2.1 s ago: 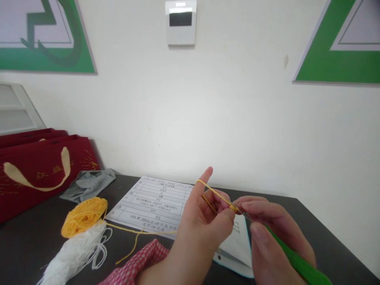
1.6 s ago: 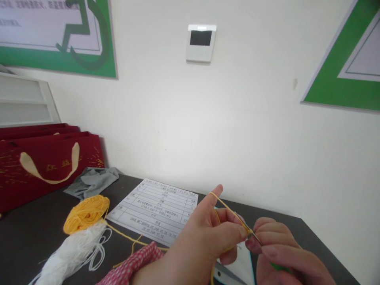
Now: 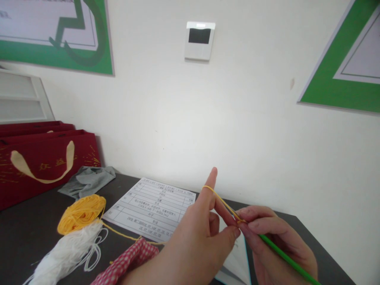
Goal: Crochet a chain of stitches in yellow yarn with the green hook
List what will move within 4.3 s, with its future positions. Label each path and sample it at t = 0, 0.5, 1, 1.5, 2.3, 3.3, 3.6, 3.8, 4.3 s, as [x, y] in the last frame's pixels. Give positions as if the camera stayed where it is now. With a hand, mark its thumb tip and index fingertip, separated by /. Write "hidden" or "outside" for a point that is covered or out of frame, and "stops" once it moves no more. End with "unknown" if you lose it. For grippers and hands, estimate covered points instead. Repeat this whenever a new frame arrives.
green crochet hook: [276, 249] [280, 239] [273, 243] [301, 231] [298, 243] [259, 246] [258, 263] [259, 251] [270, 256]
yellow yarn strand with crochet chain: [239, 222] [241, 220] [233, 229] [262, 227] [258, 237] [238, 220] [230, 215] [232, 220] [236, 224]
left hand: [240, 227]/[212, 171] [230, 208]/[219, 172] [207, 174]/[218, 184] [190, 181]/[192, 176] [227, 228]/[234, 221] [256, 225]/[226, 183] [236, 215]/[221, 180] [241, 228]/[226, 184] [251, 230]/[208, 174]
right hand: [244, 227]/[251, 233] [244, 224]/[252, 228] [236, 232]/[248, 238] [261, 226]/[276, 235] [257, 234]/[275, 244] [265, 249]/[247, 226] [255, 279]/[239, 243] [263, 268]/[242, 239] [241, 237]/[238, 235]

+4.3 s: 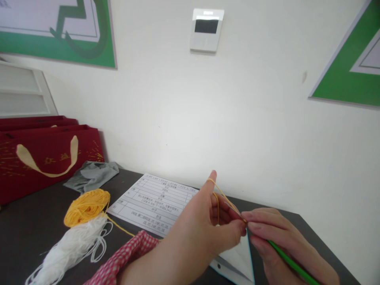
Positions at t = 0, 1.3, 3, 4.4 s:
green crochet hook: [282, 255] [278, 262] [282, 250] [320, 248]
yellow yarn strand with crochet chain: [245, 222] [247, 217] [256, 224] [254, 225]
left hand: [262, 228]/[213, 171] [247, 211]/[213, 175] [262, 223]/[210, 174] [262, 227]/[206, 171]
right hand: [249, 234]/[248, 233] [244, 231]/[247, 228] [288, 263]/[272, 232] [341, 238]/[297, 242]

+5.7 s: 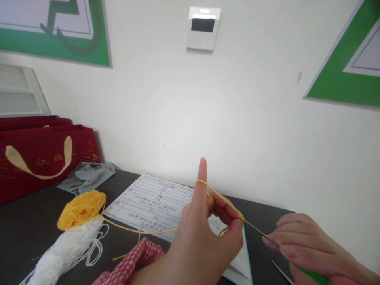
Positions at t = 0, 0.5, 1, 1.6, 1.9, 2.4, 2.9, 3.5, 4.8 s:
green crochet hook: [306, 272] hidden hidden [284, 270] [283, 271] [275, 269] [273, 256] [270, 250] hidden
yellow yarn strand with crochet chain: [240, 215] [234, 209] [230, 207] [230, 205] [231, 205] [229, 204] [225, 203] [222, 200] [217, 244]
left hand: [237, 217]/[198, 160] [230, 213]/[197, 159] [230, 210]/[201, 161] [232, 208]/[199, 160] [232, 209]/[199, 160] [228, 207]/[202, 163] [221, 209]/[210, 168] [216, 206]/[211, 167] [213, 251]/[212, 219]

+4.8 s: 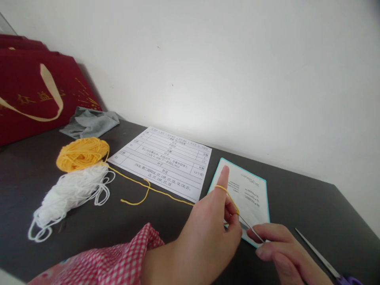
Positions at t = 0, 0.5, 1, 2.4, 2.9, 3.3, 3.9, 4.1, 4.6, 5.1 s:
yellow yarn strand with crochet chain: [236, 210] [234, 211] [234, 212] [241, 212] [248, 225] [253, 234] [253, 231] [254, 232] [252, 235] [252, 235]
left hand: [231, 216]/[232, 182] [227, 217]/[229, 178] [226, 217]/[234, 193] [240, 218]/[233, 180] [252, 228]/[222, 175] [270, 236]/[219, 174] [257, 232]/[226, 186] [256, 231]/[226, 185] [253, 235]/[223, 188] [255, 241]/[219, 183]

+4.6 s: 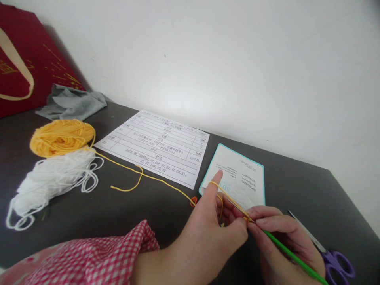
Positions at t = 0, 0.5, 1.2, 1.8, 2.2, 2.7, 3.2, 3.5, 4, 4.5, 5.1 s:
green crochet hook: [282, 247] [281, 251] [282, 238] [315, 237] [314, 246] [321, 245] [313, 252] [307, 259] [283, 247] [290, 259] [293, 255]
yellow yarn strand with crochet chain: [248, 219] [249, 219] [246, 229] [275, 247] [277, 264] [294, 257] [262, 226] [261, 225] [254, 219] stops
left hand: [250, 219]/[220, 173] [251, 225]/[216, 169] [231, 174]/[244, 182] [178, 155]/[189, 138] [277, 250]/[321, 217] [233, 182]/[251, 246] [282, 243]/[250, 182] [292, 237]/[247, 183] [279, 223]/[222, 168] [278, 231]/[227, 168] [274, 218]/[223, 171]
right hand: [248, 225]/[258, 229] [251, 231]/[254, 229] [248, 229]/[253, 230] [271, 241]/[282, 243] [274, 260]/[283, 258] [298, 254]/[294, 245] [274, 234]/[281, 230] [271, 238]/[275, 234] [282, 254]/[258, 223] [254, 234]/[253, 225] [258, 226]/[260, 226]

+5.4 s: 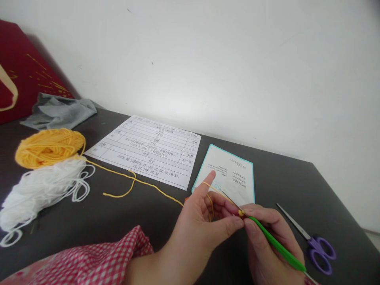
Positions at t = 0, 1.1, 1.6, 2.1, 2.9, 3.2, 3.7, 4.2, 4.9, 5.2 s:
green crochet hook: [274, 242] [274, 241] [277, 248] [275, 242] [261, 240] [267, 233] [267, 223] [276, 232] [272, 237] [272, 232]
yellow yarn strand with crochet chain: [241, 213] [236, 217] [239, 218] [239, 215] [233, 213] [230, 208] [225, 202] stops
left hand: [255, 220]/[213, 171] [241, 220]/[206, 168] [241, 220]/[207, 168] [240, 215]/[204, 170] [231, 212]/[203, 167] [232, 208]/[204, 165] [226, 204]/[199, 163] [224, 202]/[204, 164] [224, 201]/[205, 162] [226, 199]/[204, 163]
right hand: [248, 221]/[249, 219] [238, 224]/[236, 222] [242, 223]/[243, 225] [240, 219]/[246, 222] [265, 258]/[243, 221] [268, 236]/[247, 214] [280, 213]/[250, 213] [289, 224]/[261, 222] [283, 234]/[258, 223] [285, 226]/[261, 220]

